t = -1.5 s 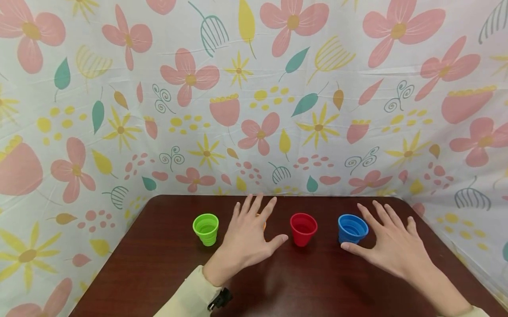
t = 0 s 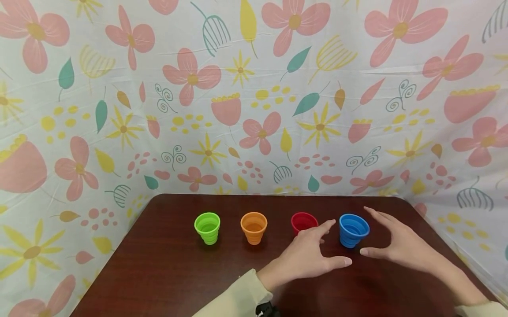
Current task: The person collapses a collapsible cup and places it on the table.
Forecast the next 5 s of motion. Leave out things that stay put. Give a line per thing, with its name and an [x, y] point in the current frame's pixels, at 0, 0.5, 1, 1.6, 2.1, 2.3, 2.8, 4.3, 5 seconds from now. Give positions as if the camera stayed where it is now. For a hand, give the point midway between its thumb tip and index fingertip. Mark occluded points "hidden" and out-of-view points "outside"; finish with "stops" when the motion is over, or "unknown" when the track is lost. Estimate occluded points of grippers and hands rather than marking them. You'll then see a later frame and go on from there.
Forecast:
blue collapsible cup: [353, 230] [353, 230] [353, 230] [353, 230] [353, 230] [353, 230] [356, 232] [360, 238] [366, 240]
left hand: [351, 240] [355, 239] [360, 237] [361, 236] [357, 231] [357, 228] [358, 230] [363, 233] [368, 232]
right hand: [370, 228] [372, 228] [372, 226] [372, 226] [372, 226] [370, 226] [369, 227] [374, 234] [380, 235]

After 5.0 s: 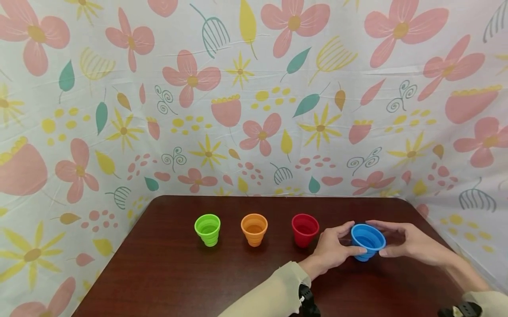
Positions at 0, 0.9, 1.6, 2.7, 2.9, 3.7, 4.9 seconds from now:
blue collapsible cup: [367, 241] [362, 236] [353, 237] [327, 238] [319, 239] [292, 242] [278, 246]
left hand: [369, 234] [361, 228] [353, 228] [328, 231] [319, 231] [294, 235] [278, 239]
right hand: [381, 236] [375, 230] [366, 231] [339, 233] [331, 234] [305, 237] [290, 239]

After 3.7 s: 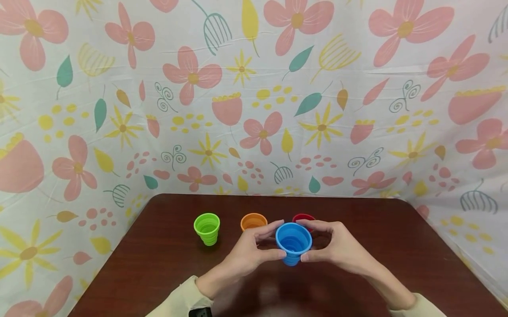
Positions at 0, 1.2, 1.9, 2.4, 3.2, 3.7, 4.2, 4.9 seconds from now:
blue collapsible cup: [293, 242] [278, 246] [277, 250] [275, 253] [277, 254] [278, 255] [274, 246] [276, 245]
left hand: [295, 236] [279, 240] [279, 240] [277, 239] [277, 240] [276, 241] [271, 235] [275, 241]
right hand: [306, 238] [290, 240] [291, 240] [291, 242] [293, 241] [294, 240] [295, 238] [293, 243]

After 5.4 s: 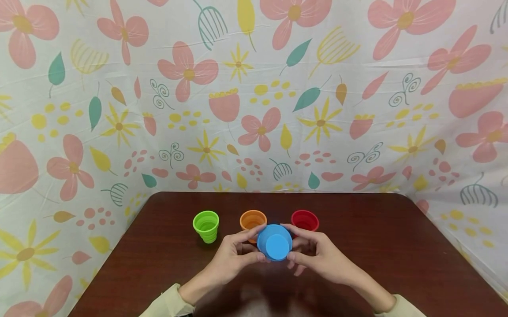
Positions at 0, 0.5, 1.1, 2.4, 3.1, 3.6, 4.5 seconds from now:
blue collapsible cup: [275, 243] [275, 246] [275, 251] [280, 253] [279, 252] [279, 248] [280, 245]

